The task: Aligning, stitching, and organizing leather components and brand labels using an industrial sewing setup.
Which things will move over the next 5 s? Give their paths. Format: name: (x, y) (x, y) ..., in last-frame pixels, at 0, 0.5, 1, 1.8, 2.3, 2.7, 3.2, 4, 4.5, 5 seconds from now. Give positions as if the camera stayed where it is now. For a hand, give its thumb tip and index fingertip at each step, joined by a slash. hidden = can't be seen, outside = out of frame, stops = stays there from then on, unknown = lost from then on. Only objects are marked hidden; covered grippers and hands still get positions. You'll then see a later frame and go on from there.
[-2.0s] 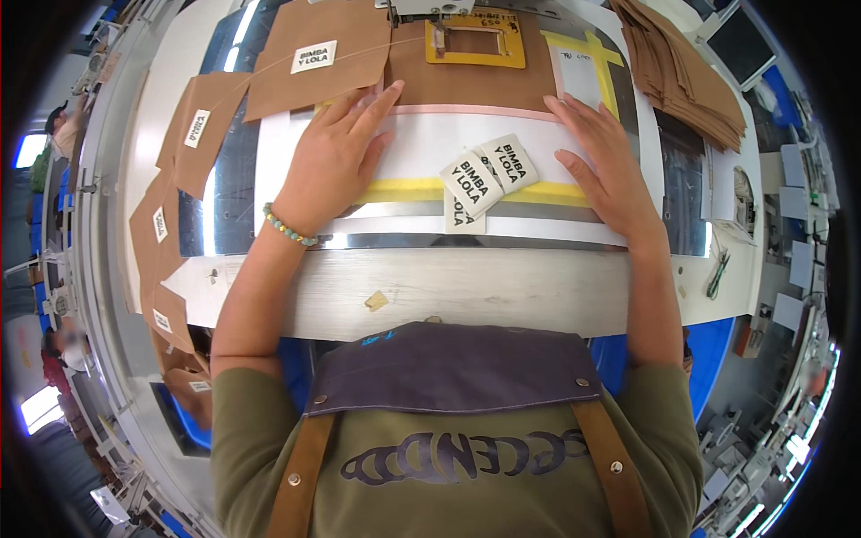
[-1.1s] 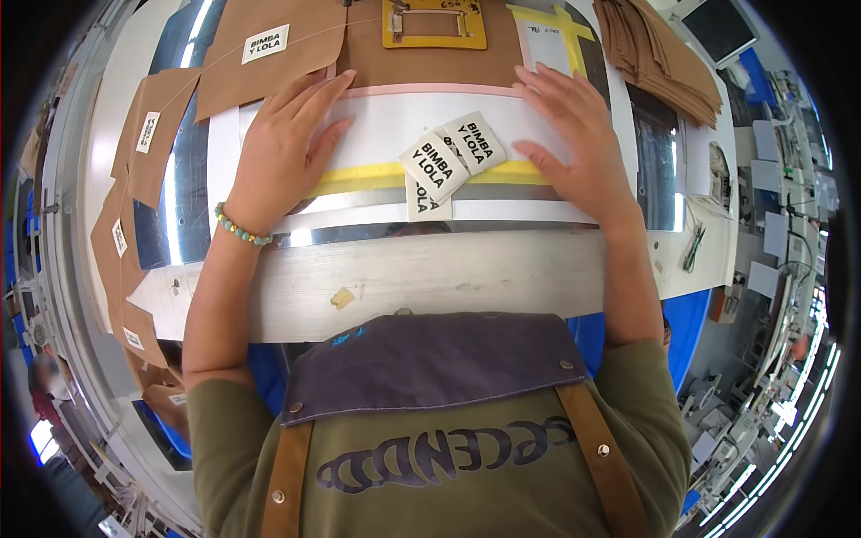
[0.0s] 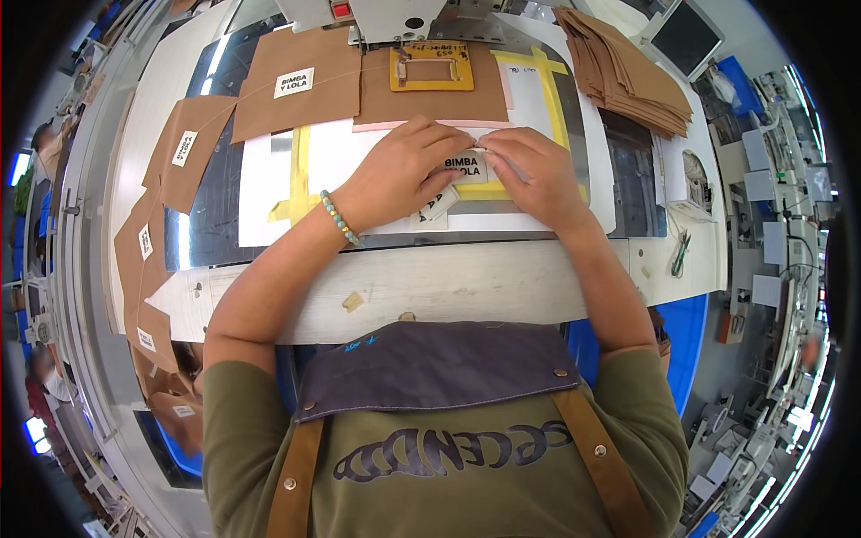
brown leather panel: (430, 89) (430, 89) (430, 89) (435, 95) (426, 95) (425, 92) (429, 92) (426, 89) (424, 86) (431, 67)
white BIMBA Y LOLA label: (464, 165) (469, 147) (461, 83) (429, 72) (429, 71) (427, 69) (424, 73) (426, 72) (427, 67) (433, 55)
left hand: (455, 176)/(469, 144) (438, 152)/(445, 143) (438, 163)/(442, 135) (417, 109)/(419, 76) (413, 107)/(417, 79) (406, 106)/(412, 78) (389, 103)/(388, 71) (377, 123)/(377, 84) (373, 126)/(375, 87) (373, 117)/(377, 75)
right hand: (488, 158)/(487, 146) (504, 135)/(490, 122) (467, 73)/(457, 70) (432, 57)/(429, 49) (464, 95)/(459, 79) (451, 89)/(434, 78) (452, 88)/(421, 80) (447, 91)/(420, 78) (443, 101)/(422, 81) (433, 94)/(427, 68)

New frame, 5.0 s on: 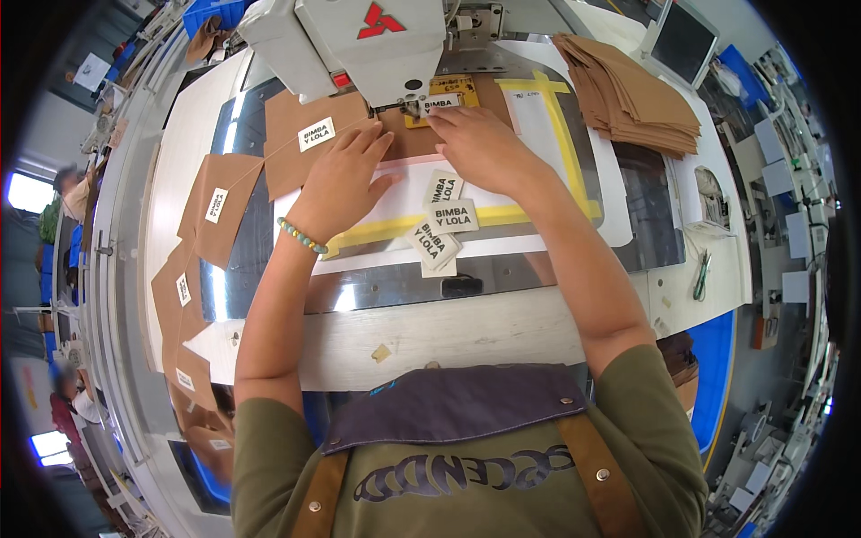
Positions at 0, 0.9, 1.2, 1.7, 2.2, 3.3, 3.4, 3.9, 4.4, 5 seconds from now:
brown leather panel: (437, 121) (418, 134) (414, 141) (414, 145) (413, 129) (443, 135) (443, 134) (295, 149) (304, 147) (303, 148)
brown leather panel: (316, 134) (316, 134) (316, 134) (316, 134) (316, 134) (300, 163) (301, 161) (209, 184) (222, 188) (222, 188)
white BIMBA Y LOLA label: (439, 106) (410, 121) (403, 125) (402, 128) (404, 115) (433, 126) (434, 126) (291, 157) stops
left hand: (388, 176)/(387, 133) (404, 160)/(408, 129) (403, 161)/(409, 134) (404, 162)/(409, 133) (398, 146)/(404, 120) (380, 151)/(379, 134) (380, 156)/(381, 137) (240, 202)/(243, 186) (266, 214)/(278, 162) (332, 211)/(347, 179)
right hand: (443, 146)/(435, 120) (477, 153)/(472, 127) (482, 163)/(471, 130) unknown

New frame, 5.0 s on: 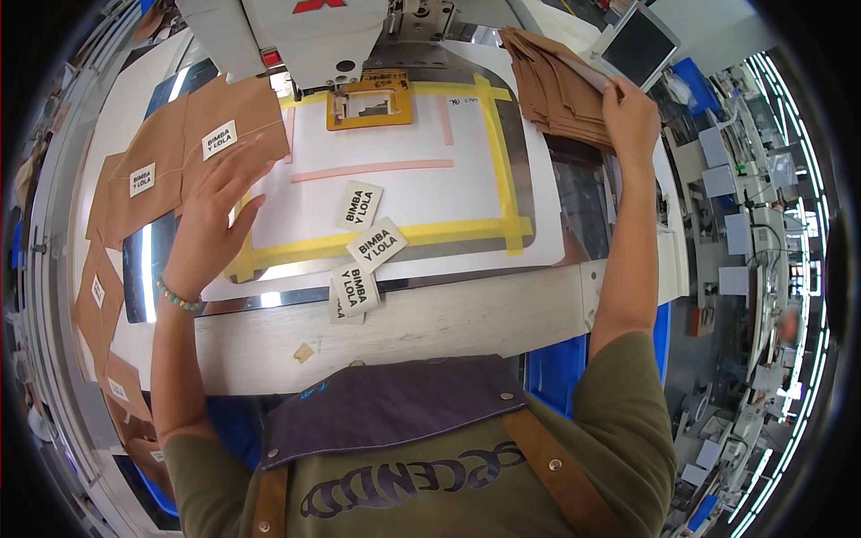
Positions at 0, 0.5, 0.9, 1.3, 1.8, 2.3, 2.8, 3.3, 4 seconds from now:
brown leather panel: (572, 65) (451, 108) (391, 153) (380, 150) (363, 133) (361, 133) (362, 136) (367, 134) (391, 128)
left hand: (252, 201)/(269, 166) (404, 176)/(417, 149) (298, 167)/(309, 146) (295, 183)/(309, 160) (303, 168)/(311, 149) (324, 199)/(309, 158) (330, 201)/(317, 154) (323, 189)/(323, 153) (342, 196)/(338, 153)
right hand: (607, 83)/(611, 84) (432, 173)/(424, 166) (446, 195)/(449, 154) (428, 172)/(436, 123) (440, 192)/(444, 140) (431, 188)/(440, 137) (422, 164)/(425, 118) (431, 95)/(438, 89) (446, 86)/(451, 81)

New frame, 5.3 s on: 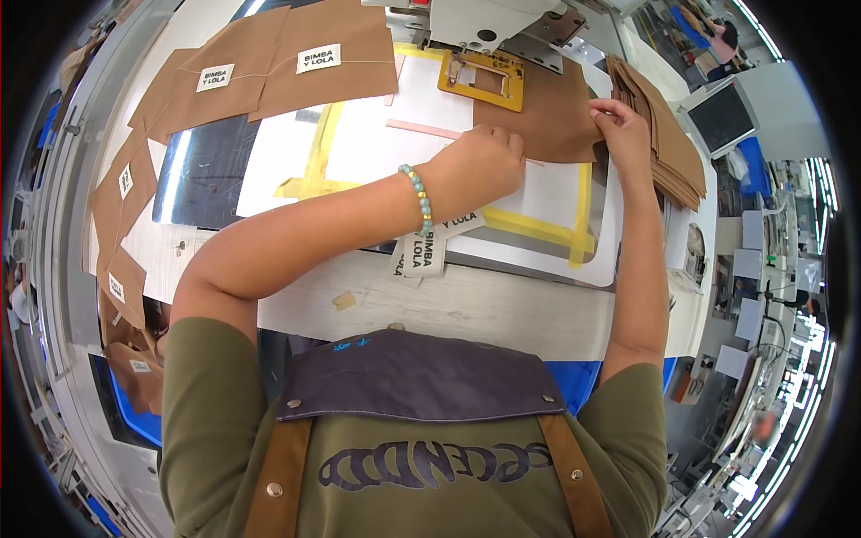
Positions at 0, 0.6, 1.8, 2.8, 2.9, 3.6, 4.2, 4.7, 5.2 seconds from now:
brown leather panel: (535, 114) (495, 98) (472, 98) (471, 102) stops
white BIMBA Y LOLA label: (450, 170) (450, 170) (450, 170) (450, 170) (450, 170) (450, 170) (450, 170) (459, 185) (495, 79)
left hand: (483, 168)/(491, 160) (423, 145)/(431, 141) (400, 132)/(413, 112) (392, 160)/(411, 119) (391, 160)/(410, 119) (391, 158)/(400, 121) (489, 281)/(526, 288) (507, 433)/(521, 439) (487, 229)/(493, 214)
right hand: (592, 114)/(588, 106) (549, 104)/(543, 93) (549, 122)/(548, 106) (519, 196)/(531, 147) (519, 196)/(531, 148) (519, 204)/(523, 156) (516, 187)/(503, 159) (466, 173)/(470, 166) (506, 70)/(508, 67)

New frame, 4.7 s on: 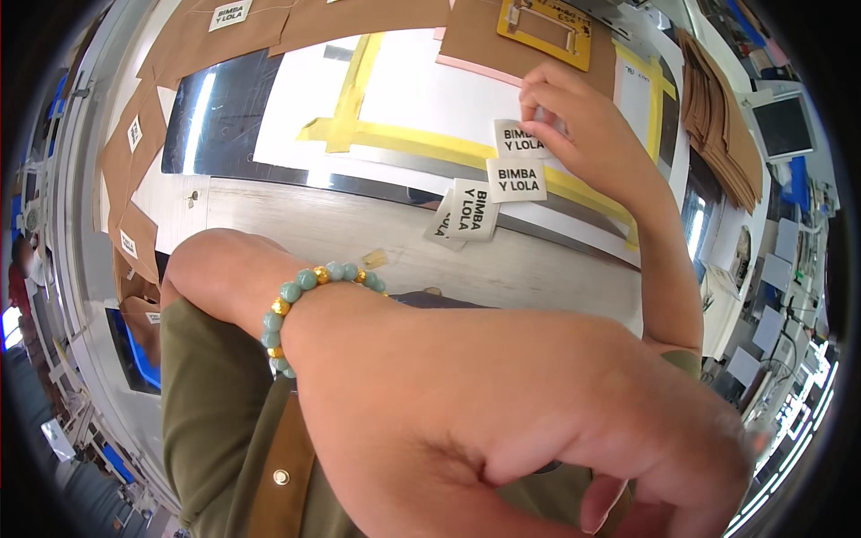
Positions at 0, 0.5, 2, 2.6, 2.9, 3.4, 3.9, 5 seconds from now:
brown leather panel: (527, 43) (527, 43) (547, 52) (548, 49) (549, 44) (551, 31) (549, 32) (506, 36)
white BIMBA Y LOLA label: (521, 139) (561, 27) (536, 24) (538, 27) (541, 16) (550, 14) (550, 14) (506, 14)
left hand: (582, 503)/(588, 498) (560, 200)/(568, 183) (484, 46)/(495, 12) (473, 59)/(489, 25) (460, 47)/(476, 20) (462, 44)/(490, 10) (487, 47)/(511, 10) (483, 42)/(505, 29)
right hand: (528, 126)/(533, 119) (574, 20)/(575, 17) (569, 52)/(538, 33) (571, 54)/(535, 33) (565, 44)/(533, 24) (561, 65)/(546, 34) (668, 165)/(669, 140) (660, 171)/(658, 153)

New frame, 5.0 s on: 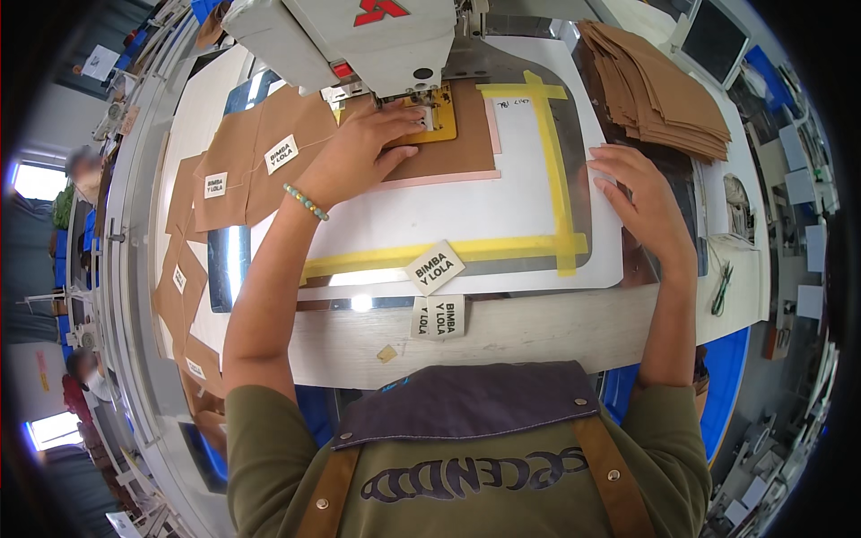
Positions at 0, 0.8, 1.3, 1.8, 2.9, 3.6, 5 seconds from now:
brown leather panel: (287, 148) (287, 148) (287, 148) (300, 148) (237, 163) stops
brown leather panel: (424, 137) (416, 115) (420, 121) (448, 127) (302, 153) stops
white BIMBA Y LOLA label: (281, 153) (281, 153) (281, 153) (296, 157) (241, 158) stops
white BIMBA Y LOLA label: (414, 118) (407, 102) (408, 106) (448, 115) (296, 154) stops
left hand: (408, 152)/(421, 131) (398, 137)/(408, 108) (351, 160)/(355, 121) (389, 155)/(393, 138) (383, 433)/(434, 430) (488, 364)/(511, 305) (473, 267)/(487, 218)
right hand: (604, 183)/(597, 167) (603, 182)/(595, 168) (541, 178)/(534, 163) (505, 176)/(510, 160) (663, 211)/(662, 201) (607, 180)/(607, 160) (674, 110)/(675, 107)

